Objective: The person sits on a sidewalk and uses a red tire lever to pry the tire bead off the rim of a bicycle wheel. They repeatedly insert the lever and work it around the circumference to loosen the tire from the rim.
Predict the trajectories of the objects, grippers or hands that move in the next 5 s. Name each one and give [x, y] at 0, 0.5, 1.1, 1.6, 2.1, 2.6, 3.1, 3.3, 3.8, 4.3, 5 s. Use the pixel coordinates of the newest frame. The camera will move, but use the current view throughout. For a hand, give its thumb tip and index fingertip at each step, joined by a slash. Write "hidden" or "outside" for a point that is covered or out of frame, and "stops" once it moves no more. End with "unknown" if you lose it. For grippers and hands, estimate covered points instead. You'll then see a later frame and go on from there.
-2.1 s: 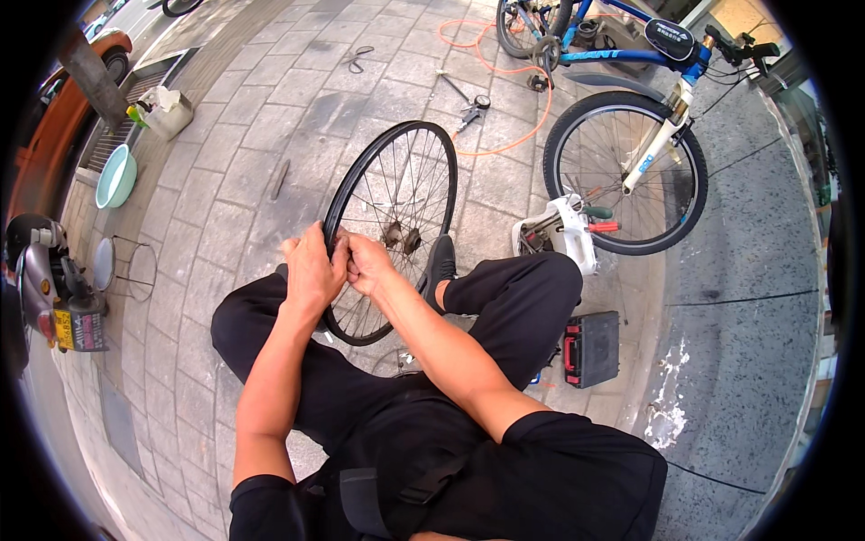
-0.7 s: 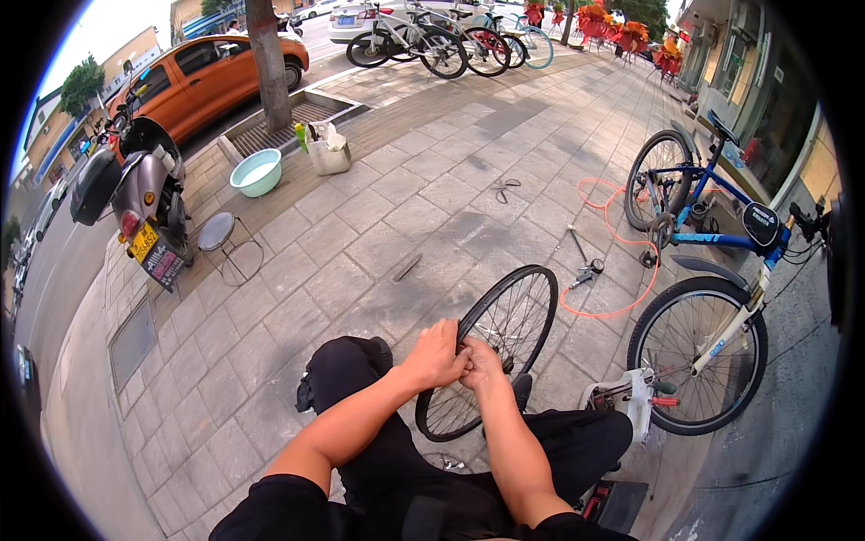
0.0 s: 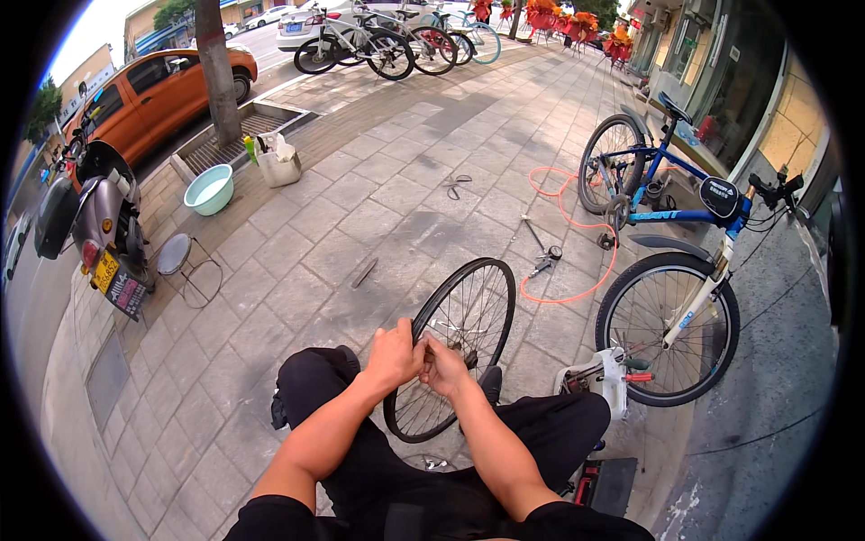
small red lever tool: hidden hidden hidden [414, 323] [414, 323] [397, 335] [395, 330] [400, 331] hidden hidden [434, 325]
left hand: [426, 343]/[409, 331] [423, 341]/[407, 329] [421, 337]/[403, 331] [411, 345]/[405, 328] [392, 344]/[383, 312] [392, 343]/[386, 314] [398, 332]/[387, 309] [403, 327]/[390, 310] [413, 334]/[406, 314] [415, 337]/[406, 318] [416, 366]/[417, 320]
right hand: [428, 335]/[424, 346] [427, 335]/[421, 344] [425, 347]/[416, 338] [424, 321]/[415, 320] [420, 326]/[420, 335] [406, 336]/[408, 346] [405, 329]/[393, 333] [408, 326]/[396, 330] [410, 325]/[412, 333] [416, 324]/[411, 333] [436, 317]/[432, 324]

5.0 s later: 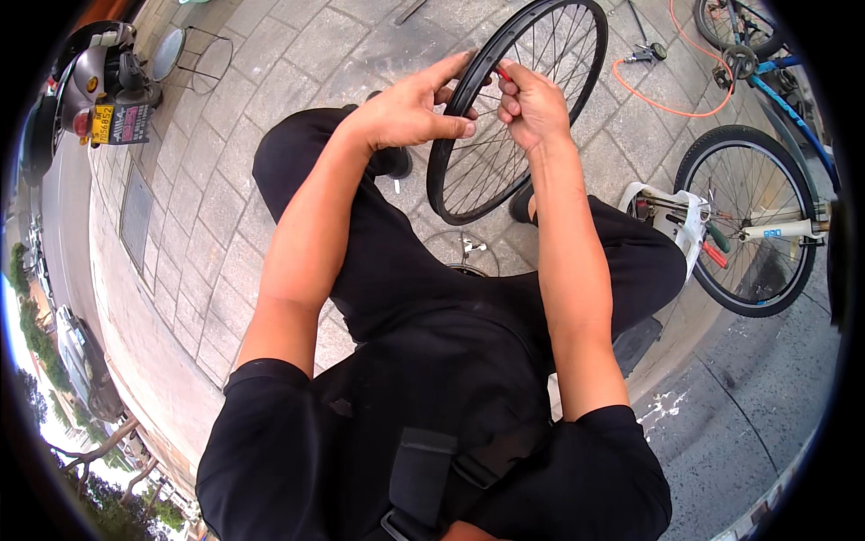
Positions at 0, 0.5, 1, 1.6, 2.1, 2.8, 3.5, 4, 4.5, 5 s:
black spoked bicycle wheel: [516, 108] [521, 125] [517, 128] [509, 127] [506, 124] [520, 100] [535, 109] [525, 101] [512, 120] [509, 113]
small red lever tool: [503, 73] [556, 100] [530, 124] [534, 95] [530, 83] [473, 85] [466, 91] hidden hidden hidden
left hand: [469, 128]/[479, 61] [494, 112]/[510, 93] [500, 97]/[514, 84] [499, 83]/[514, 73] [499, 71]/[510, 61] [461, 90]/[455, 48] [477, 95]/[467, 58] [471, 94]/[461, 68] [504, 104]/[488, 81] [502, 94]/[485, 69]
right hand: [507, 61]/[500, 70] [566, 91]/[551, 95] [541, 105]/[528, 108] [536, 100]/[525, 89] [534, 89]/[523, 79] [489, 81]/[477, 72] [467, 67]/[460, 72] [488, 78]/[466, 79] [516, 70]/[517, 87] [518, 73]/[510, 84]

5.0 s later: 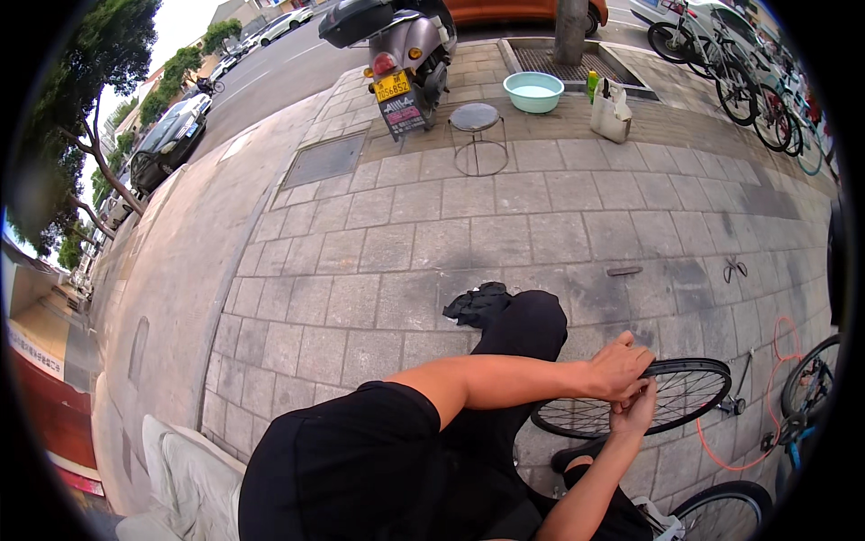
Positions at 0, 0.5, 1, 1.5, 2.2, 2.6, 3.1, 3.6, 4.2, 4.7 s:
small red lever tool: hidden hidden hidden hidden [636, 369] [639, 358] [624, 358] [617, 355] [628, 376] hidden
left hand: [638, 386]/[643, 364] [645, 395]/[644, 377] [639, 396]/[643, 376] [643, 393]/[643, 377] [633, 375]/[646, 341] [633, 365]/[643, 334] [604, 363]/[625, 333] [603, 360]/[625, 327] [619, 373]/[648, 350] [631, 375]/[653, 355]
right hand: [652, 377]/[643, 381] [655, 383]/[648, 391] [649, 379]/[644, 386] [655, 389]/[647, 385] [645, 366]/[643, 362] [646, 365]/[639, 356] [636, 366]/[634, 363] [624, 358]/[623, 349] [643, 365]/[635, 366] [650, 362]/[643, 370]

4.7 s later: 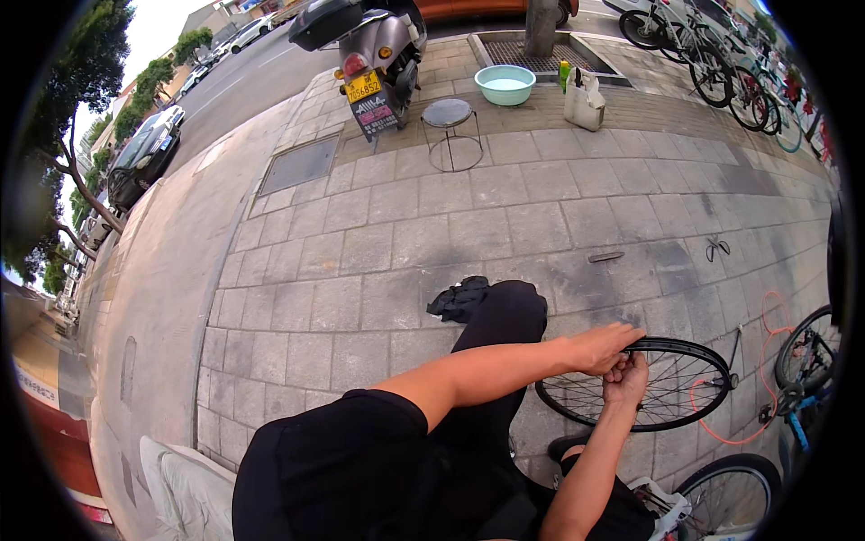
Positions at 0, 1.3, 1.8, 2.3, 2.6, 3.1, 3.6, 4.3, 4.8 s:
small red lever tool: hidden hidden hidden hidden hidden [630, 353] [625, 325] [599, 336] [600, 340]
left hand: [620, 359]/[640, 338] [622, 366]/[629, 346] [622, 364]/[629, 346] [625, 364]/[625, 348] [626, 361]/[629, 341] [630, 354]/[638, 329] [608, 337]/[617, 304] [590, 341]/[619, 308] [603, 340]/[618, 306]
right hand: [638, 345]/[632, 353] [626, 355]/[624, 354] [633, 361]/[623, 364] [634, 358]/[625, 361] [632, 350]/[622, 358] [641, 341]/[632, 347] [635, 329]/[628, 326] [606, 342]/[604, 334] [613, 341]/[604, 332]

